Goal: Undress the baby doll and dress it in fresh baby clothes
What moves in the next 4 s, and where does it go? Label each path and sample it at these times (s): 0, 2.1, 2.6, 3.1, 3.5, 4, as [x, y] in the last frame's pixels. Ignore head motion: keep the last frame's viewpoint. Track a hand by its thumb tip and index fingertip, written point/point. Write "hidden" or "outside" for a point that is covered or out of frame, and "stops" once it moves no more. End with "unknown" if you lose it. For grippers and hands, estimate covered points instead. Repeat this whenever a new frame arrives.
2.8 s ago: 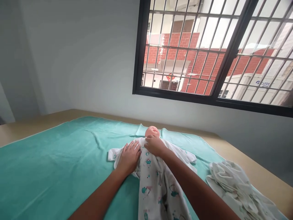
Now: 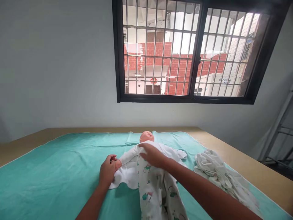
baby doll: [147, 148] [127, 149] [133, 152] [142, 154] [139, 155] [139, 155]
white baby shirt: [132, 171] [166, 166] [168, 167] [171, 166] stops
baby pants with teal print: [156, 186] [156, 186] [156, 186] [156, 186] [149, 192] [144, 193]
left hand: [113, 161]/[116, 157] [142, 147]/[143, 142] [150, 151]/[151, 148] [147, 151]/[148, 148] [136, 174]/[127, 156] [139, 179]/[132, 169]
right hand: [142, 154]/[139, 148] [189, 155]/[189, 154] [183, 155]/[180, 153] [186, 152]/[184, 149] [162, 171]/[159, 157] [151, 174]/[156, 168]

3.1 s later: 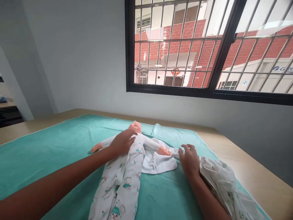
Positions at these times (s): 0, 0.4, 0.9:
baby pants with teal print: [120, 180] [118, 171] [119, 172]
left hand: [134, 138]/[137, 136] [118, 154]/[117, 139] [120, 160]/[118, 150]
right hand: [181, 150]/[181, 147] [143, 160]/[146, 147] [135, 159]/[141, 156]

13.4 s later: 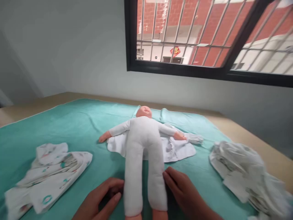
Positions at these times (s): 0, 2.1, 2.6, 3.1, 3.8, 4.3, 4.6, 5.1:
baby doll: [145, 133] [145, 130] [72, 106] [67, 111] [68, 114] stops
white baby shirt: [167, 148] [167, 148] [167, 148] [161, 145] [153, 142] [167, 142] [161, 140] [160, 139]
right hand: [164, 173]/[171, 186] [154, 105]/[145, 114] [102, 92]/[96, 101] [91, 97]/[86, 106] [177, 132]/[180, 133] [181, 135]/[180, 138] [165, 146]/[166, 149] [161, 154]/[160, 157]

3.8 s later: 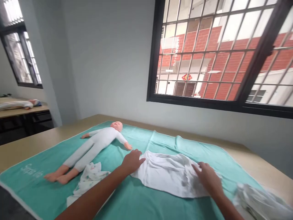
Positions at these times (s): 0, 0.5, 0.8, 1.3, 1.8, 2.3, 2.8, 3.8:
white baby shirt: [169, 174] [183, 177] [177, 173] [176, 172] [181, 177] [170, 180] [104, 177] [114, 181]
left hand: [143, 159]/[141, 156] [163, 172]/[166, 172] [179, 197]/[182, 197] [166, 179]/[164, 166] [172, 182]/[173, 177] [168, 180]/[166, 169] [100, 175]/[98, 163] [109, 170]/[116, 160]
right hand: [193, 166]/[196, 168] [197, 171]/[197, 174] [181, 181]/[182, 184] [177, 189]/[177, 193] [187, 183]/[181, 178] [187, 175]/[181, 177] [180, 179]/[176, 184] [211, 198]/[211, 197]

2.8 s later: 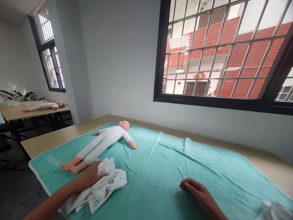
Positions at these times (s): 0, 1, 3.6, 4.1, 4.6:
white baby shirt: [109, 171] [117, 176] hidden hidden hidden
cream baby garment with green print: [277, 211] [277, 211] outside outside outside
left hand: [105, 169]/[104, 158] [114, 165]/[120, 156] unknown
right hand: [184, 182]/[181, 187] [222, 209]/[222, 207] outside outside outside/[287, 153]

